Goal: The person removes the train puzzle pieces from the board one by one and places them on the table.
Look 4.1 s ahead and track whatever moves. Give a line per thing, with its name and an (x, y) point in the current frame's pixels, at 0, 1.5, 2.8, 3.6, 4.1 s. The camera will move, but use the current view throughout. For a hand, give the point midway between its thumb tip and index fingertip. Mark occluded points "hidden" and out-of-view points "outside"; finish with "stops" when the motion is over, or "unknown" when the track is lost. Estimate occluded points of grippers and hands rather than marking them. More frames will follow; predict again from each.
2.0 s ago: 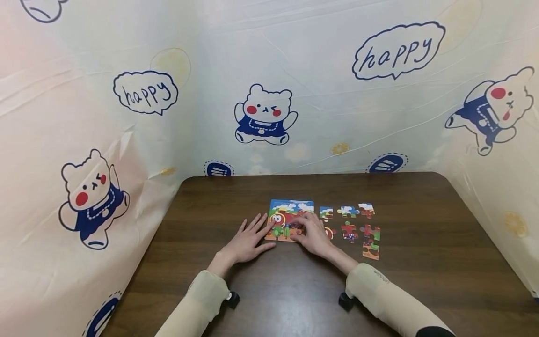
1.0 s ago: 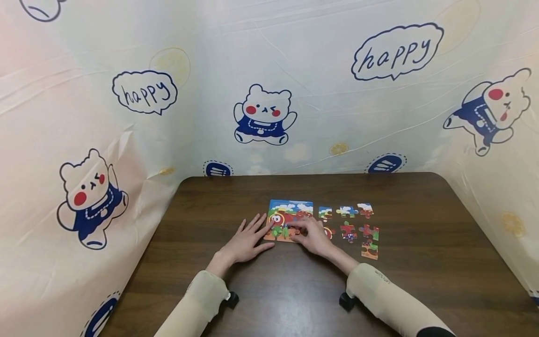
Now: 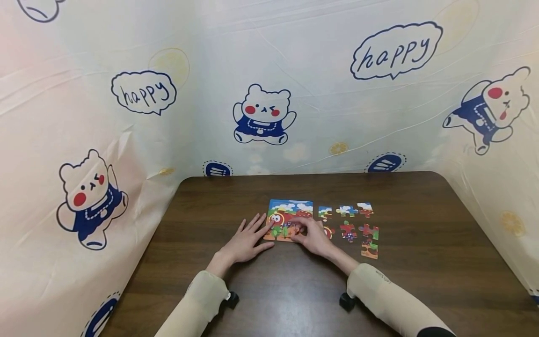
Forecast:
puzzle edge piece with train wheels and orange ground: (291, 230) (333, 241) (347, 252) stops
right hand: (281, 230) (326, 240) (341, 253) (337, 244) (315, 228)

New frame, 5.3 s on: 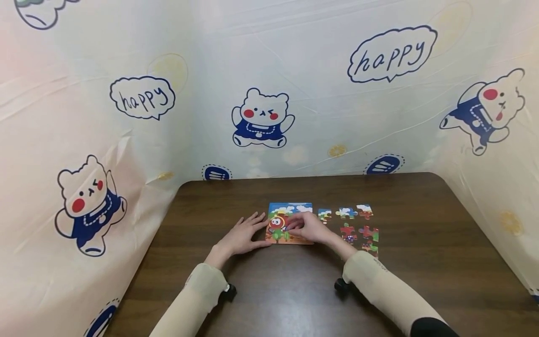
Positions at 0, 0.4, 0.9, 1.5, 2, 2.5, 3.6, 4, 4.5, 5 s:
puzzle corner piece with green cactus: (275, 236) (275, 236) (275, 236) (275, 236) (277, 235) (276, 234) (276, 232) (284, 234) (311, 241) (325, 251)
right hand: (279, 229) (278, 225) (277, 225) (275, 226) (273, 227) (270, 229) (269, 230) (280, 231) (301, 238) (316, 250)

